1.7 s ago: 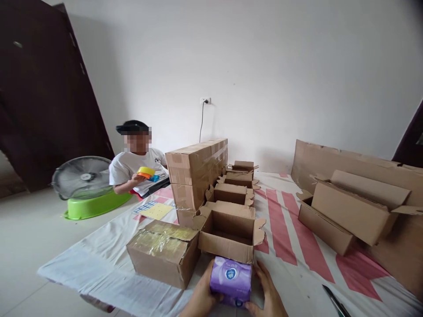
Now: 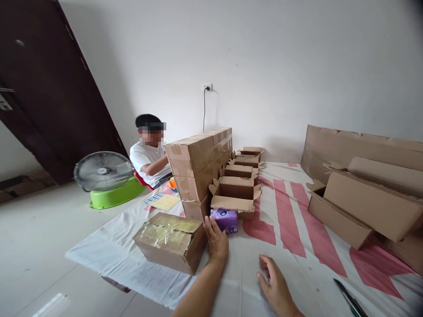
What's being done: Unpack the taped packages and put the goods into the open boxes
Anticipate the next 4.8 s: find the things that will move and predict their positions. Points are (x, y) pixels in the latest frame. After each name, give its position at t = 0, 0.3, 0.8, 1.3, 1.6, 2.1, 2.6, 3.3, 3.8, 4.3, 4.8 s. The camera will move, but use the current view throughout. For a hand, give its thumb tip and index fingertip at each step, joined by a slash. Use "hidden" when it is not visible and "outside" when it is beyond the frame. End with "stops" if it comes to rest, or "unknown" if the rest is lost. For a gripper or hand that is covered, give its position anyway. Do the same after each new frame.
taped cardboard box: (171, 240) (171, 240) (171, 240) (184, 243) (253, 269) (276, 282) (276, 282) (274, 282) (275, 278) (273, 297) (282, 300)
green utility knife: (350, 299) (350, 299) (350, 299) (350, 299) (350, 299) outside (280, 269) (255, 254) (311, 280) (350, 298) (351, 311)
left hand: (222, 228)/(212, 217) (227, 232)/(224, 217) (229, 270)/(232, 257) (157, 229)/(162, 230) (215, 258)/(215, 243) (237, 271)/(236, 263) (235, 267)/(238, 262) (235, 267)/(239, 260) (235, 266)/(239, 261) (234, 293)/(234, 301) (251, 311)/(251, 296)
right hand: (261, 273)/(259, 258) (261, 273)/(258, 260) (260, 274)/(257, 268) (261, 272)/(260, 260) (293, 283)/(284, 263) outside (303, 286)/(295, 262) (275, 258)/(261, 250) unknown

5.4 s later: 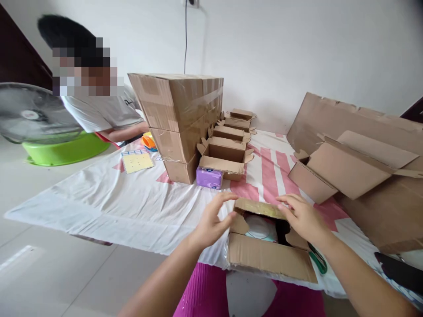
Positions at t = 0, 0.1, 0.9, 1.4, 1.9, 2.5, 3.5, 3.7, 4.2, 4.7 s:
taped cardboard box: (268, 240) (268, 239) (268, 242) (267, 244) (268, 244) (265, 260) (275, 265) (275, 262) (275, 261) (279, 264)
left hand: (235, 212)/(239, 199) (252, 221)/(256, 196) (247, 213)/(252, 204) (248, 212)/(255, 202) (249, 211)/(255, 201) (258, 218)/(264, 212) (259, 217)/(263, 212) (261, 219)/(264, 217) (260, 219)/(266, 214) (280, 236)/(290, 232)
right hand: (279, 205)/(274, 202) (270, 201)/(267, 203) (276, 228)/(279, 237) (288, 214)/(296, 220) (275, 207)/(275, 213) (289, 245)/(298, 253) (291, 241)/(290, 250) (315, 248)/(317, 256) (354, 235)/(345, 241) (297, 238)/(297, 238)

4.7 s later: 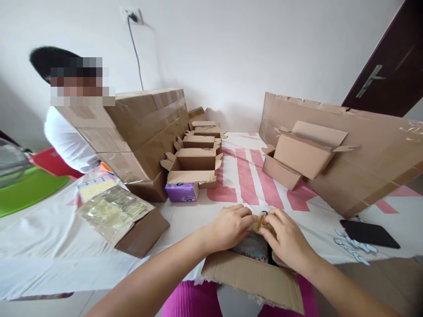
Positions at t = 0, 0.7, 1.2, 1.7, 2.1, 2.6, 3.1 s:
taped cardboard box: (253, 258) (254, 257) (252, 252) (251, 254) (251, 254) (244, 247) (237, 247)
strip of yellowish tape: (258, 224) (266, 223) (270, 215) (267, 216) (288, 218) (317, 229) (304, 284)
left hand: (248, 231)/(257, 224) (264, 232)/(255, 234) (262, 229)/(255, 231) (262, 231)/(255, 232) (260, 231)/(255, 233) (251, 227)/(251, 219) (241, 312)/(239, 315)
right hand: (263, 228)/(263, 229) (268, 226)/(269, 230) (278, 214)/(278, 216) (270, 217)/(274, 224) (297, 214)/(303, 222) (325, 221)/(330, 231) (306, 275)/(300, 258)

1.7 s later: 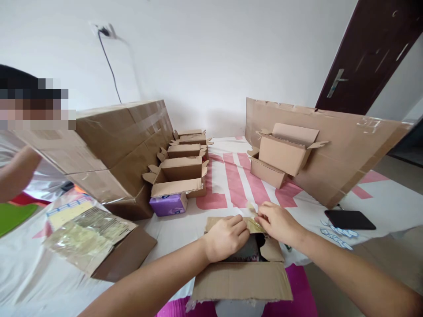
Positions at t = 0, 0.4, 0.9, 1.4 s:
taped cardboard box: (242, 258) (242, 258) (234, 252) (230, 253)
strip of yellowish tape: (254, 217) (274, 217) (302, 222) (295, 279)
left hand: (249, 233)/(243, 235) (248, 234)/(243, 236) (238, 231)/(237, 222) outside
right hand: (257, 218)/(261, 224) (282, 211)/(287, 219) (308, 214)/(314, 223) (295, 270)/(290, 254)

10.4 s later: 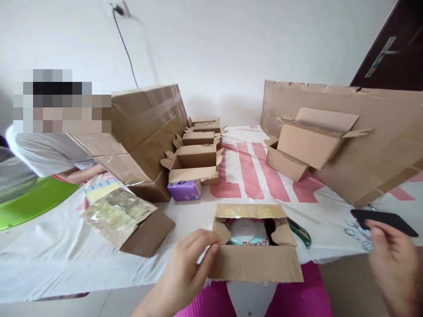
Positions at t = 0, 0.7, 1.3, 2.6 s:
taped cardboard box: (254, 241) (247, 230) (250, 234) (242, 232)
pink wet wipes pack: (248, 232) (248, 232) (248, 232) (245, 220)
left hand: (213, 248)/(223, 250) (222, 233)/(224, 214) (213, 234)/(208, 212) (217, 262)/(213, 204)

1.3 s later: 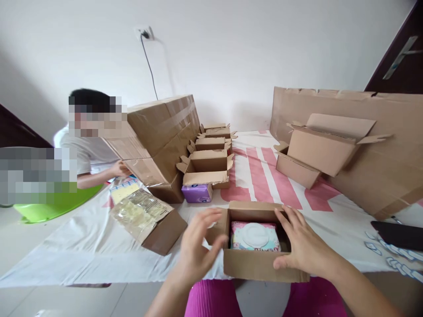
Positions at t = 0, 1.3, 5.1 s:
taped cardboard box: (259, 240) (252, 238) (208, 168)
pink wet wipes pack: (254, 237) (256, 224) (244, 232)
left hand: (225, 235)/(220, 213) (228, 263)/(224, 206) (206, 198)/(206, 199)
right hand: (273, 264)/(276, 211) (278, 229)/(268, 209) (255, 224)/(250, 220)

